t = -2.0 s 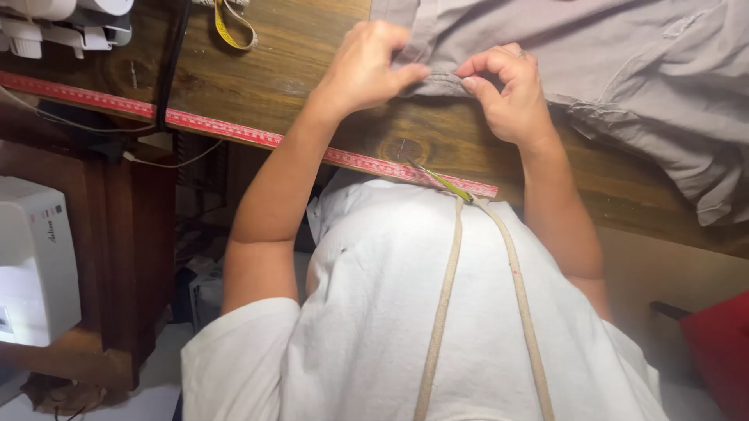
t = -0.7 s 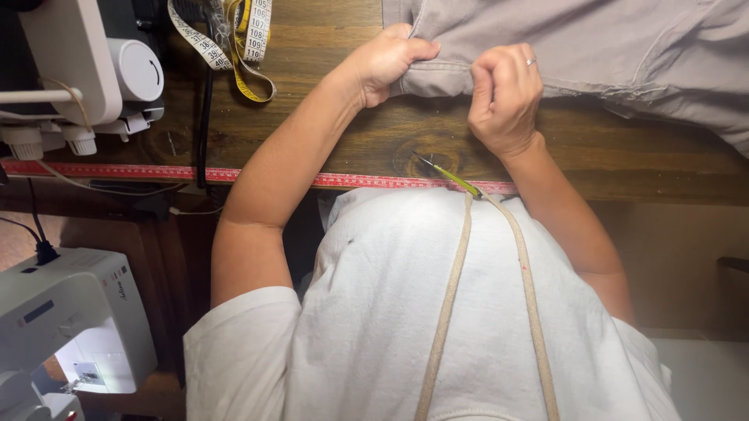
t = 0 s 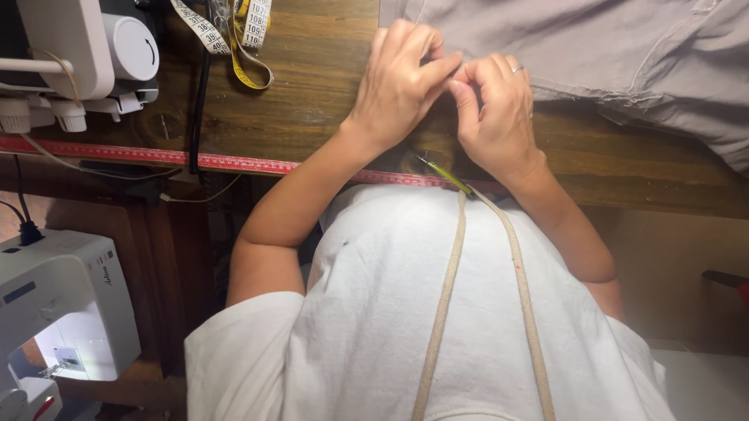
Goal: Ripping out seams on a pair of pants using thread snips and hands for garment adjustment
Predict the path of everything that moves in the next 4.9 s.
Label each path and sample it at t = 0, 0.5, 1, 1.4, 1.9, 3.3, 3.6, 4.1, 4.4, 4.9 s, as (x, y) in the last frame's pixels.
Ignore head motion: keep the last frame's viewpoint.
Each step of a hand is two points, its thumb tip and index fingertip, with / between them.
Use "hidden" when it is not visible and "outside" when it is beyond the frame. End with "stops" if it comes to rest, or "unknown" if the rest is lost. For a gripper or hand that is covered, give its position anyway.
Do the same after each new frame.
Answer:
grey-beige pants: (579, 47) (578, 63) (584, 51) (580, 47) (584, 43) (585, 41) (577, 46) (593, 28) (602, 20) (621, 18)
yellow-green thread snips: (445, 174) (454, 192) (473, 114) (470, 117) (473, 113) (525, 99) (494, 80) (479, 80) (481, 93) (477, 128)
left hand: (460, 70)/(456, 58) (448, 70)/(442, 77) (445, 83)/(443, 89) (442, 82)/(441, 91) (443, 80)/(442, 89) (337, 190)/(324, 197) (431, 109)/(407, 74) (462, 93)/(464, 78) (462, 87)/(466, 84) (449, 69)/(455, 79)
right hand: (455, 78)/(467, 91) (456, 213)/(485, 213) (461, 121)/(471, 158) (455, 124)/(471, 162) (459, 122)/(476, 157) (482, 113)/(487, 104) (459, 95)/(467, 93) (462, 85)/(469, 87) (465, 88)/(469, 89) (489, 107)/(469, 154)

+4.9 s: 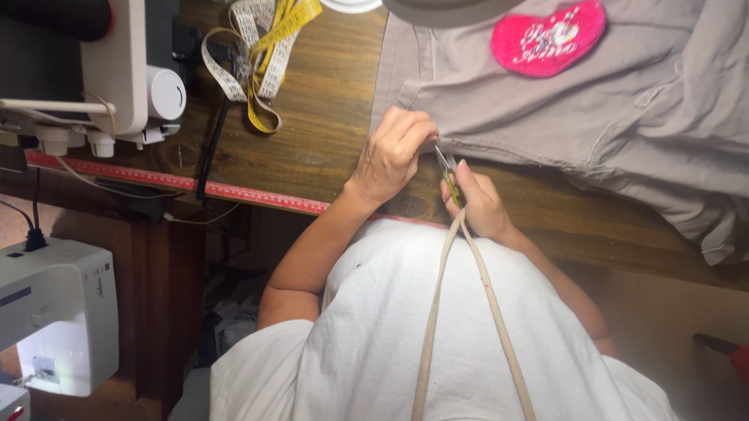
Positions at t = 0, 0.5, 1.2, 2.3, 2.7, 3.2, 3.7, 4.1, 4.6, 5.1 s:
grey-beige pants: (564, 103) (543, 115) (541, 115) (525, 115) (523, 117) (520, 119) (525, 121) (529, 122) (540, 125) (536, 126)
yellow-green thread snips: (451, 179) (448, 168) (448, 166) (471, 145) (477, 139) (443, 169) (439, 164) (512, 179) (519, 159) (504, 147)
left hand: (426, 128)/(430, 136) (423, 135)/(422, 142) (419, 138)/(421, 144) (439, 140)/(428, 136) (415, 129)/(424, 139) (419, 128)/(419, 132) (421, 134)/(422, 135) (263, 180)/(263, 187) (461, 143)/(469, 134) (460, 134)/(456, 142)
right hand: (462, 161)/(444, 200) (457, 154)/(447, 193) (457, 152)/(448, 190) (443, 144)/(450, 142) (453, 133)/(458, 137) (450, 153)/(426, 180) (440, 136)/(434, 177) (475, 172)/(491, 157) (498, 152)/(501, 151) (471, 143)/(484, 140)

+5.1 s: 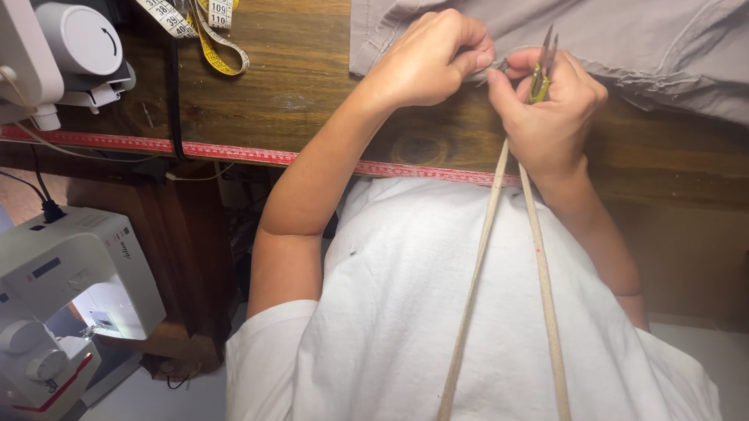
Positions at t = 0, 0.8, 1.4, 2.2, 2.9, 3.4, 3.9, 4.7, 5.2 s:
grey-beige pants: (591, 35) (598, 31) (604, 32) (633, 29) (605, 36) (607, 36) (616, 51) (663, 61) (666, 61)
yellow-green thread snips: (542, 72) (529, 84) (528, 70) (561, 39) (532, 110) (626, 129) (721, 77) (571, 192) (571, 192)
left hand: (482, 58)/(476, 70) (490, 47)/(483, 72) (490, 47)/(484, 69) (508, 74)/(512, 39) (491, 67)/(510, 65) (521, 103)/(533, 108) (552, 160)/(552, 170) (594, 98)/(629, 74) (625, 101)/(637, 97)
right hand: (497, 69)/(514, 65) (482, 62)/(496, 62) (481, 54)/(497, 59) (495, 56)/(515, 54) (552, 76)/(503, 105) (584, 119)/(589, 124) (673, 69)/(679, 68) (630, 78)/(667, 83) (676, 104)/(646, 125)

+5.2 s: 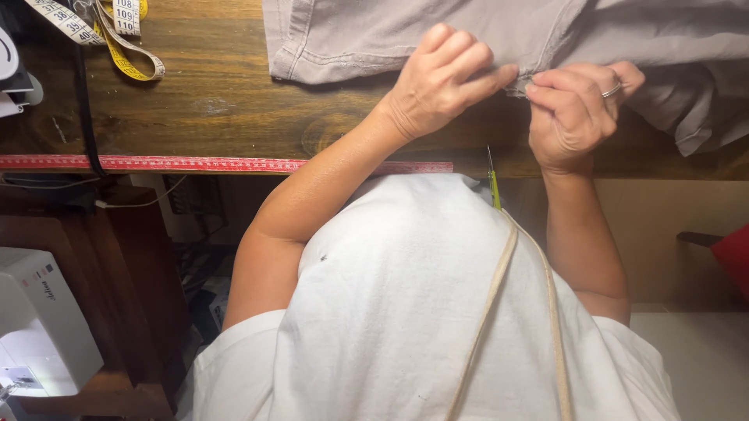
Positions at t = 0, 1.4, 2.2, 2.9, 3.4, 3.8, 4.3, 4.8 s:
grey-beige pants: (527, 33) (523, 21) (515, 32) (483, 21) (459, 17) (465, 12) (471, 10) (474, 13)
left hand: (503, 72)/(513, 68) (498, 52)/(499, 59) (349, 28)/(307, 15) unknown
right hand: (545, 72)/(528, 95) (528, 58)/(538, 60) (539, 70)/(540, 62) (508, 66)/(523, 62) (356, 52)/(362, 47) (367, 58)/(374, 56) (367, 56)/(374, 54) (372, 59)/(381, 51)

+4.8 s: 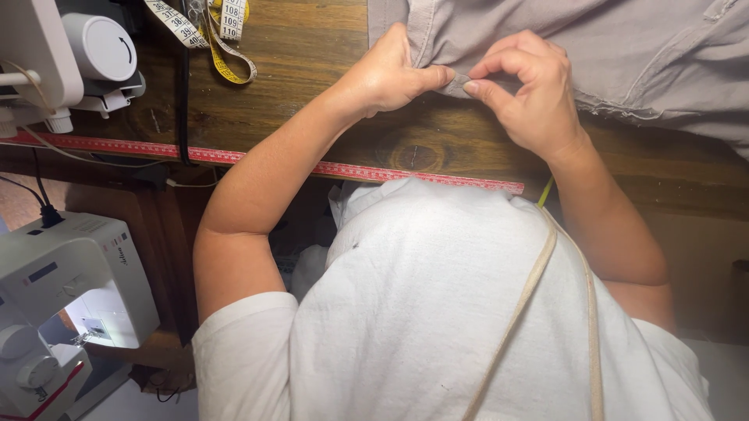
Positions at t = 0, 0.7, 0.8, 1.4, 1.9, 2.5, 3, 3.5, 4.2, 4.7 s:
grey-beige pants: (585, 49) (586, 48) (585, 50) (577, 54) (572, 59) (575, 49) (560, 48) (574, 26) (573, 39) (588, 44)
yellow-green thread snips: (547, 191) (547, 191) (547, 191) (547, 191) (547, 191) (547, 191) (588, 185) (598, 89) (507, 57) (498, 61)
left hand: (453, 73)/(433, 64) (457, 90)/(447, 58) (454, 94)/(443, 55) (449, 102)/(426, 70) (449, 95)/(430, 84) (429, 79)/(419, 77) (435, 76)/(419, 70) (442, 81)/(411, 49) (450, 80)/(419, 68) (463, 79)/(416, 63)
right hand: (465, 83)/(476, 77) (465, 104)/(492, 85) (462, 108)/(492, 92) (461, 99)/(468, 92) (454, 97)/(460, 88) (474, 84)/(476, 83) (536, 213)/(528, 214) (565, 108)/(558, 80) (481, 58)/(515, 79) (482, 63)/(533, 68)

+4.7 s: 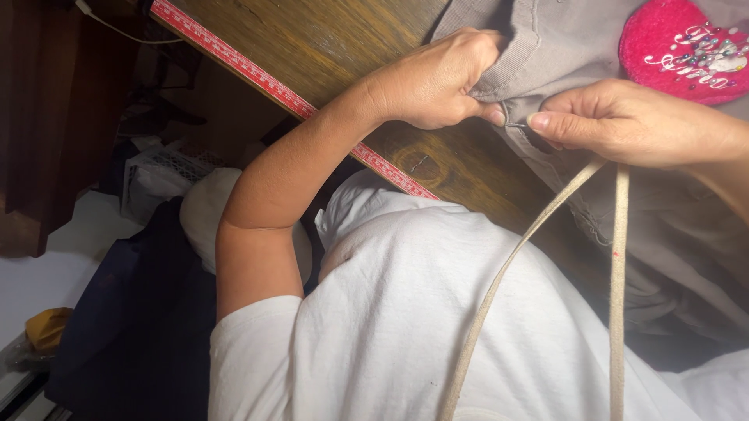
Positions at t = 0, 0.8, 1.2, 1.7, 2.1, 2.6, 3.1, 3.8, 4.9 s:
grey-beige pants: (626, 170) (627, 170) (626, 163) (629, 161) (630, 163) (631, 164) (663, 160) (629, 179) (629, 179)
yellow-green thread snips: (538, 124) (538, 122) (544, 125) (544, 119) (545, 125) (550, 119) (526, 218) (451, 193) (451, 193)
left hand: (504, 122)/(477, 80) (508, 120)/(479, 84) (510, 122)/(478, 87) (513, 120)/(484, 83) (510, 132)/(478, 85) (513, 127)/(478, 81) (518, 115)/(505, 87) (501, 126)/(510, 101) (518, 93)/(496, 88)
right hand: (535, 124)/(571, 156) (535, 124)/(587, 151) (541, 123)/(569, 165) (541, 116)/(568, 156) (542, 120)/(572, 160) (549, 120)/(576, 161) (517, 234)/(534, 216) (511, 114)/(520, 118) (540, 154)/(553, 166)

